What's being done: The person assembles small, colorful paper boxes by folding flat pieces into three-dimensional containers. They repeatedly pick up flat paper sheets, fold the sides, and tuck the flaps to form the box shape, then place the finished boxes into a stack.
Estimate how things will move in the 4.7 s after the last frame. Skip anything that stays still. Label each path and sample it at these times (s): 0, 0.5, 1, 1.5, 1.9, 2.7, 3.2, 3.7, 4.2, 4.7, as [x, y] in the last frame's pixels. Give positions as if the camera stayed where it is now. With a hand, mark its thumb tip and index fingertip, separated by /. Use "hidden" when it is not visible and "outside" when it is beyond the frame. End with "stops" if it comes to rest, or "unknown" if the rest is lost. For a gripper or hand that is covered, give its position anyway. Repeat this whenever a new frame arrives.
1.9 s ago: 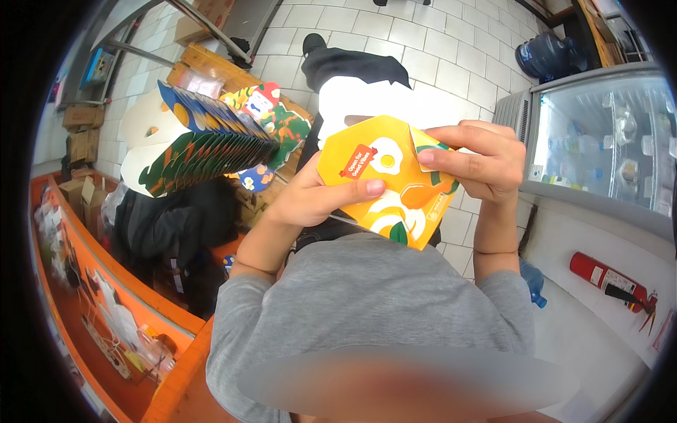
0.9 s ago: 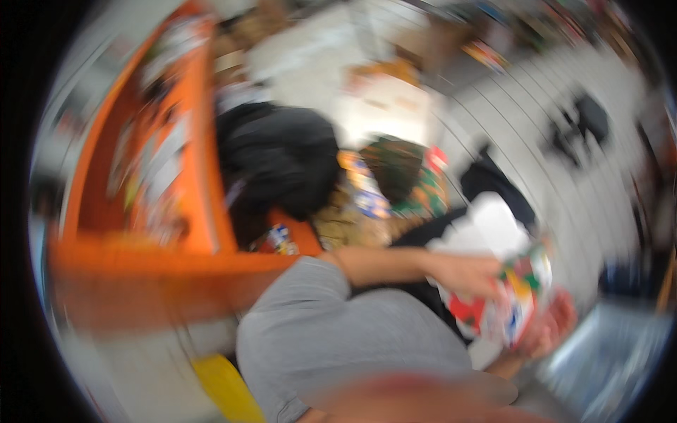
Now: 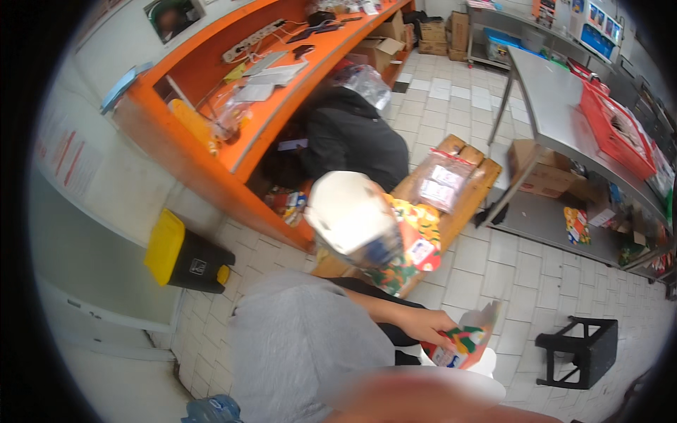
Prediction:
colorful paper box: [462, 342] [503, 285] [285, 77] [476, 98] [454, 71] [527, 119] [530, 114] [540, 115] [550, 118] [552, 117]
pile of flat white box sheets: [478, 363] [594, 256] [551, 105] [562, 98] stops
stack of nested paper boxes: [354, 219] [354, 219] [354, 219] [354, 219] [354, 219] [354, 219] [360, 228] [368, 242] [382, 255] [375, 252]
left hand: [451, 350]/[453, 348] [482, 305]/[471, 303] [234, 80]/[243, 84] [492, 58]/[481, 67] [456, 61]/[445, 58] [356, 232]/[313, 220] [315, 233]/[312, 217] [328, 253]/[323, 236] [337, 273]/[332, 247] [330, 260]/[326, 240]
right hand: [439, 404]/[442, 408] [601, 293]/[599, 288] [566, 127]/[577, 138] [502, 108]/[472, 118] [492, 93]/[436, 72] [539, 109]/[530, 114] [545, 108]/[534, 112] [555, 112]/[545, 114] [565, 114]/[555, 117] [566, 116]/[555, 120]

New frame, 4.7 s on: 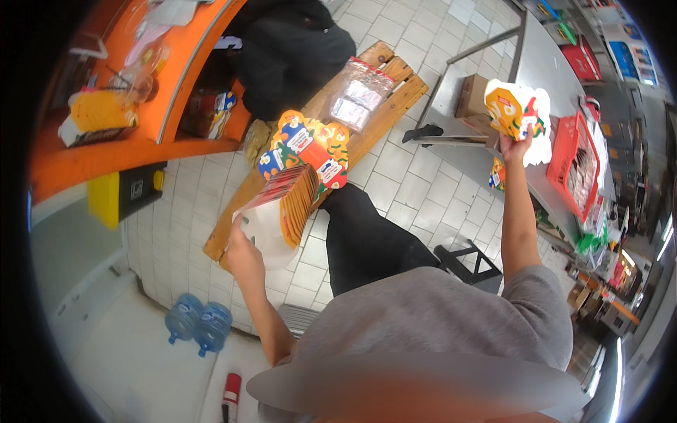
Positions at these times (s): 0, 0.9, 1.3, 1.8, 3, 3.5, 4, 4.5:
colorful paper box: [515, 111] [537, 189] [520, 165] [502, 193] hidden hidden hidden hidden
stack of nested paper boxes: [279, 211] [240, 208] stops
left hand: [243, 240]/[238, 220] [215, 210]/[184, 178] [468, 42]/[469, 24] [387, 90]/[392, 78] [351, 13]/[342, 11] outside outside outside
right hand: [530, 124]/[517, 113] [546, 198]/[539, 185] [521, 177]/[515, 165] [500, 186]/[495, 186] [529, 51]/[525, 56] [526, 5]/[525, 11] outside outside

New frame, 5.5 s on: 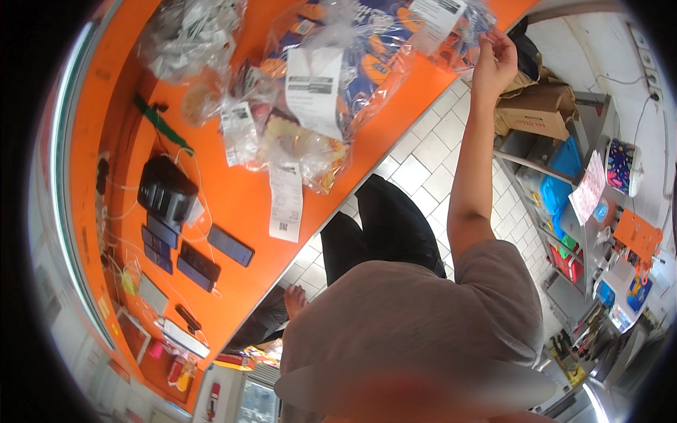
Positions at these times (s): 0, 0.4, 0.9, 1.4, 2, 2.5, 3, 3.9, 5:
plastic bag of boxes with receipt: [450, 30] [442, 21] [457, 21] [384, 105] [241, 322] [157, 396] [153, 406] [83, 354] [87, 363]
left hand: [290, 286]/[290, 284] [310, 285]/[306, 280] [328, 279]/[322, 278] [346, 289]/[343, 289] [228, 347]/[215, 328] [210, 365]/[174, 347] [194, 361]/[169, 356] [190, 302]/[181, 303] [216, 293]/[211, 294]
right hand: [479, 35]/[489, 30] [458, 7]/outside [491, 4]/[493, 5] [529, 61]/[537, 54] [228, 346]/[231, 328] [112, 398]/[109, 391] [106, 395]/[104, 390] unknown

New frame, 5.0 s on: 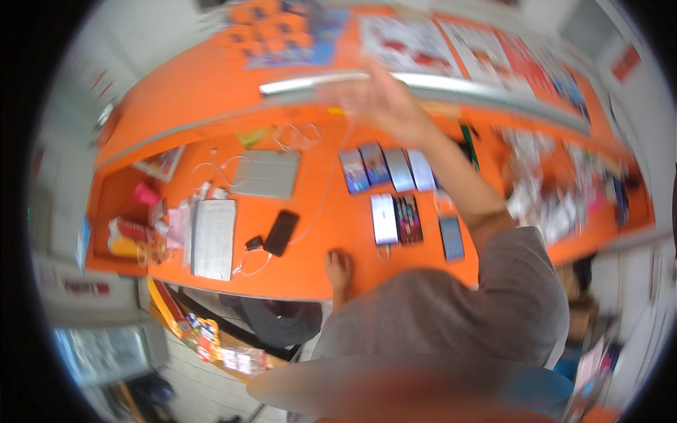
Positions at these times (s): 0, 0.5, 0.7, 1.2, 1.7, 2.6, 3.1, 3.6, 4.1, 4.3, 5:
pile of flat white box sheets: outside outside outside outside outside outside outside outside outside outside [177, 415]
left hand: [346, 256]/[340, 251] [367, 273]/[359, 254] [455, 396]/[467, 394] unknown
right hand: [352, 117]/[343, 70] [458, 284]/[458, 266] [453, 266]/[446, 250] [442, 312]/[427, 305] [377, 384]/[366, 384] outside [248, 422]/[242, 412] outside outside/[221, 422] [210, 421]/[210, 418] [167, 330]/[165, 312]

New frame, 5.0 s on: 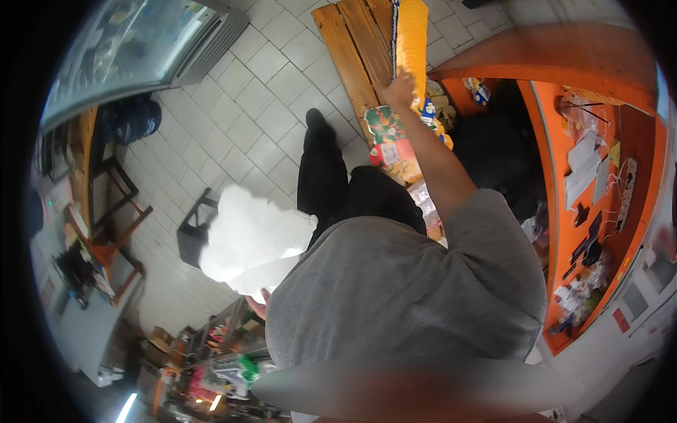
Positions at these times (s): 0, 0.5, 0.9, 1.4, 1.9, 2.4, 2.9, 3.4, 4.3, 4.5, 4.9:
pile of flat white box sheets: [254, 241] [200, 193] [203, 134] [202, 159] [265, 159] [323, 161] [337, 177] [337, 152] [339, 98] [391, 149] [400, 148]
stack of nested paper boxes: [409, 51] [411, 53] [405, 25] outside [280, 84] [282, 78] [292, 79] [302, 75] [303, 70] stops
left hand: [258, 287]/[242, 287] [193, 225]/[182, 224] [184, 174]/[177, 175] [228, 194]/[219, 216] [309, 160]/[308, 187] [368, 154]/[371, 178] [383, 164]/[388, 187] [381, 149]/[384, 173] [388, 119]/[382, 138] [417, 137]/[416, 148] [430, 142]/[431, 150]
right hand: [373, 89]/[401, 70] [399, 72]/[433, 64] [396, 38]/[419, 27] [256, 10]/outside [311, 74]/[282, 69] [325, 64]/[294, 73] [330, 63]/[303, 74] [332, 63]/[308, 74] [340, 14]/[323, 30] [383, 65]/[380, 77] [371, 82]/[373, 94]

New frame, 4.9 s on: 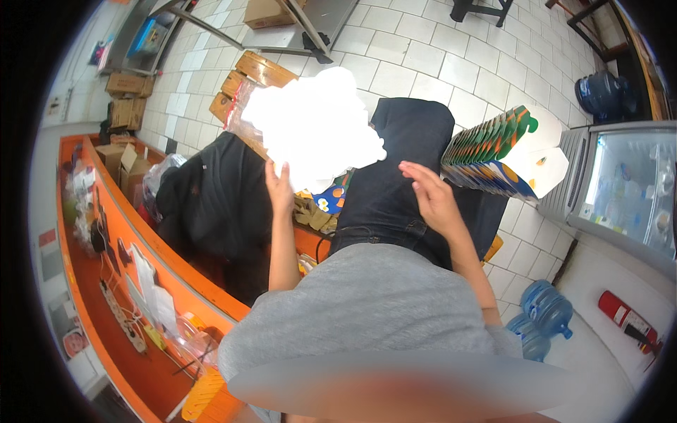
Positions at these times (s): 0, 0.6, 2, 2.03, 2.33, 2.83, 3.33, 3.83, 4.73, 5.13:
pile of flat white box sheets: [314, 127] [319, 158] stops
colorful paper box: hidden [413, 174] [387, 149] [387, 152] [381, 193] [358, 173] [373, 166] [370, 203] [378, 217] [370, 214]
left hand: [285, 164]/[279, 155] [333, 166]/[310, 126] [329, 177]/[271, 150] [325, 177]/[267, 148] [357, 165]/[394, 177] [364, 207]/[375, 190] [362, 201]/[381, 177] [375, 206]/[379, 199] [369, 207]/[378, 184] [303, 163]/[375, 150]
right hand: [412, 185]/[399, 168] [459, 194]/[471, 182] [426, 175]/[428, 159] [428, 175]/[431, 159] [414, 205]/[416, 195] [394, 205]/[405, 211] [401, 215]/[416, 155] [394, 212]/[396, 185] [422, 216]/[402, 197] [401, 258]/[391, 240]

